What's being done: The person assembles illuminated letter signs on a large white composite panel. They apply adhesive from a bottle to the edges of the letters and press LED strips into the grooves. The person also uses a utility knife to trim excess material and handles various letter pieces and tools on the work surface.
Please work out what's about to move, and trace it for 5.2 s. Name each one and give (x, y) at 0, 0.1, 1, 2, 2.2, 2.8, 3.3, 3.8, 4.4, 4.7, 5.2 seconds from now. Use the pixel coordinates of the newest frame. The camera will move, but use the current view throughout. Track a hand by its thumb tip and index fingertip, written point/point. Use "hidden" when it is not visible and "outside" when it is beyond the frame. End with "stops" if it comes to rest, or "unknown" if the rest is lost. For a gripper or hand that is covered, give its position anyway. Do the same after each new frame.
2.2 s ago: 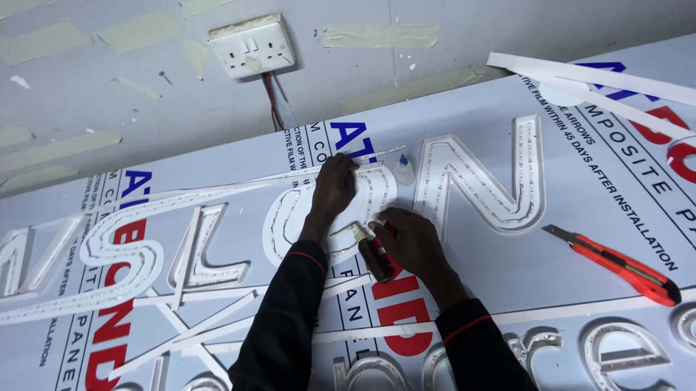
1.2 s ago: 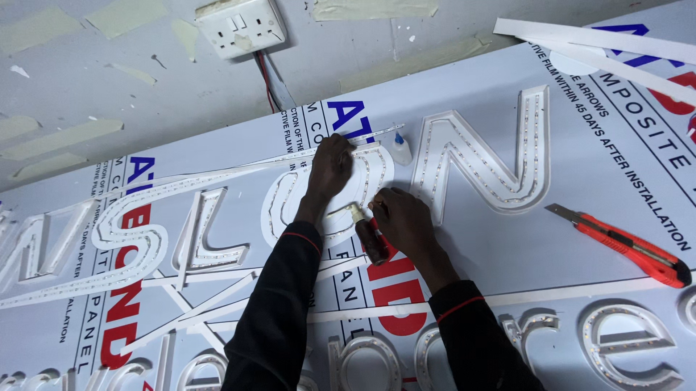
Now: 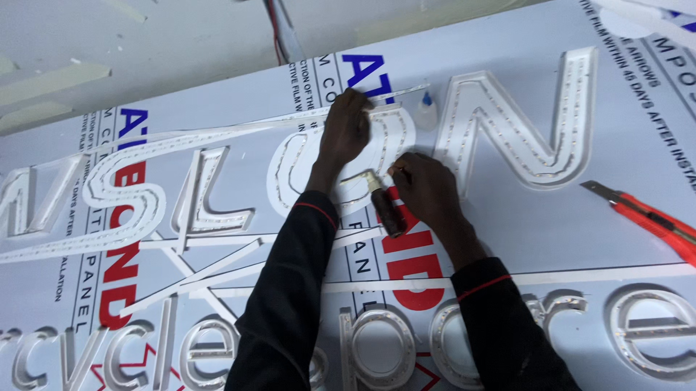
long white edging strip: (223, 130) (223, 132) (199, 132) (214, 133) (214, 133) (215, 135) (204, 132) (195, 129) (199, 134) stops
left hand: (365, 115)/(372, 110) (364, 114)/(372, 108) (347, 116)/(352, 110) (371, 112)/(378, 106) (371, 112)/(378, 105) (374, 114)/(380, 107) (344, 115)/(350, 105) (309, 121)/(314, 118) (308, 129)/(313, 126) stops
right hand: (394, 170)/(395, 172) (394, 170)/(395, 172) (397, 166)/(398, 165) (396, 170)/(396, 169) (397, 170)/(395, 168) (377, 146)/(372, 128) (377, 126)/(365, 106) (375, 128)/(361, 105) (376, 131)/(359, 112) stops

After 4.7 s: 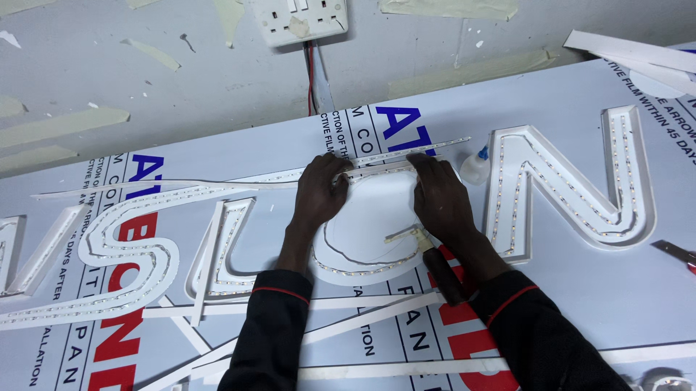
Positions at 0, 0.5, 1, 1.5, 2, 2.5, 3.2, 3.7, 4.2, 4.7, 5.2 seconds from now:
left hand: (343, 178)/(351, 171) (343, 180)/(350, 177) (343, 181)/(350, 179) (344, 178)/(349, 177) (332, 163)/(329, 160) (355, 169)/(363, 165) (354, 174)/(368, 168) (370, 179)/(378, 175) (371, 176)/(376, 180) (370, 173)/(374, 174) (370, 176)/(374, 180)

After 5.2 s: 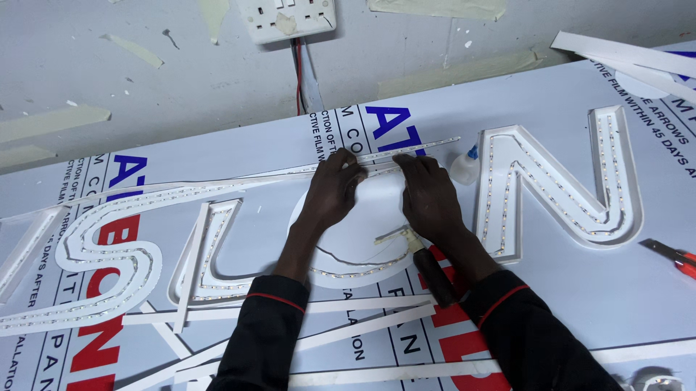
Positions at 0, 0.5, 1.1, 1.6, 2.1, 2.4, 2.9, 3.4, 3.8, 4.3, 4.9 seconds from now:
left hand: (360, 176)/(364, 180) (358, 175)/(366, 178) (351, 174)/(364, 168) (350, 175)/(365, 173) (350, 173)/(364, 173) (350, 173)/(363, 172) (344, 177)/(364, 173) (338, 169)/(357, 156) (338, 167)/(350, 149) (336, 166)/(349, 156) (344, 176)/(359, 172)
right hand: (411, 183)/(394, 157) (413, 182)/(397, 155) (411, 183)/(395, 156) (411, 183)/(394, 157) (415, 176)/(402, 159) (413, 182)/(402, 164) (402, 182)/(395, 171) (371, 182)/(357, 182) (368, 180)/(360, 173) (367, 181)/(361, 174) (453, 173)/(482, 145)

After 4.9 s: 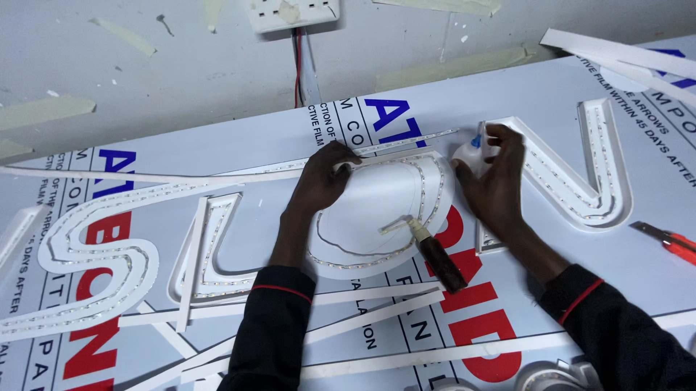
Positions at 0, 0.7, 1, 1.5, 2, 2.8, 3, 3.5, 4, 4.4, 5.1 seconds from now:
clear glue bottle with blue nozzle: (472, 155) (431, 145) (411, 141) (398, 148) (398, 149) (405, 144) (402, 146) (416, 139) (428, 132) (432, 132) (463, 110)
left hand: (347, 167)/(361, 162) (357, 169)/(366, 169) (356, 169)/(365, 170) (348, 172)/(357, 175) (354, 163)/(358, 157) stops
right hand: (457, 161)/(485, 133) (416, 151)/(433, 133) (394, 141)/(410, 130) (383, 148)/(392, 138) (381, 149)/(391, 135) (390, 142)/(399, 136) (388, 143)/(399, 138) (400, 135)/(412, 132) (411, 131)/(424, 126) (414, 133)/(425, 128) (449, 117)/(471, 103)

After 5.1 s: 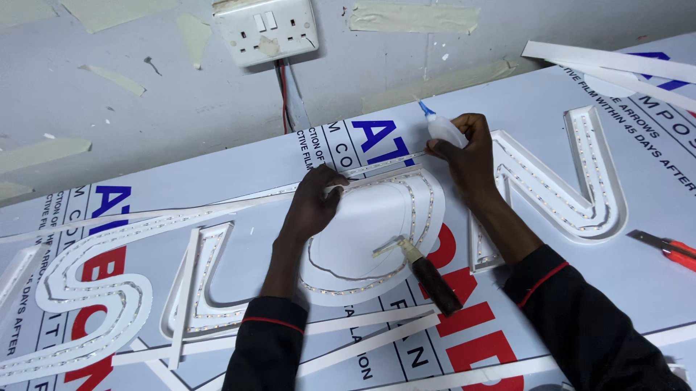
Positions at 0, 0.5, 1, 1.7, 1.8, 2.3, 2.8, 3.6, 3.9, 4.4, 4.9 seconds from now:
clear glue bottle with blue nozzle: (445, 130) (438, 145) stops
left hand: (340, 188)/(347, 183) (336, 186)/(346, 183) (336, 188)/(346, 186) (336, 190)/(346, 189) (336, 189)/(346, 187) (338, 194)/(341, 192) (342, 193)/(345, 195) (323, 186)/(335, 183) (319, 188)/(331, 187) (322, 188)/(335, 187) (317, 193)/(342, 190)
right hand: (432, 137)/(453, 123) (439, 156)/(446, 133) (411, 174)/(403, 165) (407, 185)/(386, 178) stops

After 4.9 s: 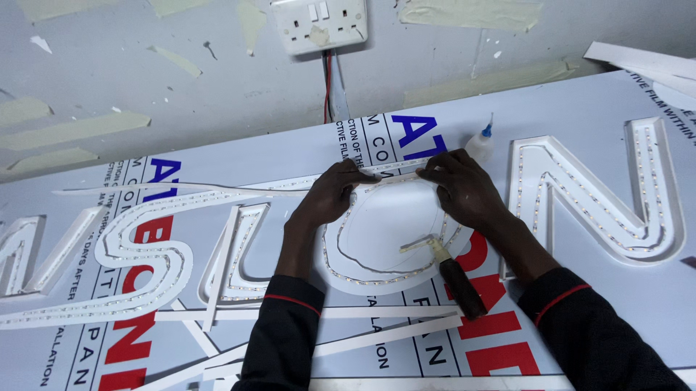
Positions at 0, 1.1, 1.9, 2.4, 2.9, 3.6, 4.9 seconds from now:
brown spray bottle: (459, 285) (465, 198) (420, 197) (447, 244) stops
right hand: (443, 186)/(419, 176) (433, 188)/(447, 197) (387, 182)/(410, 203) (415, 194)/(421, 192) (406, 178)/(414, 181) (403, 177)/(405, 174) (421, 178)/(408, 175)

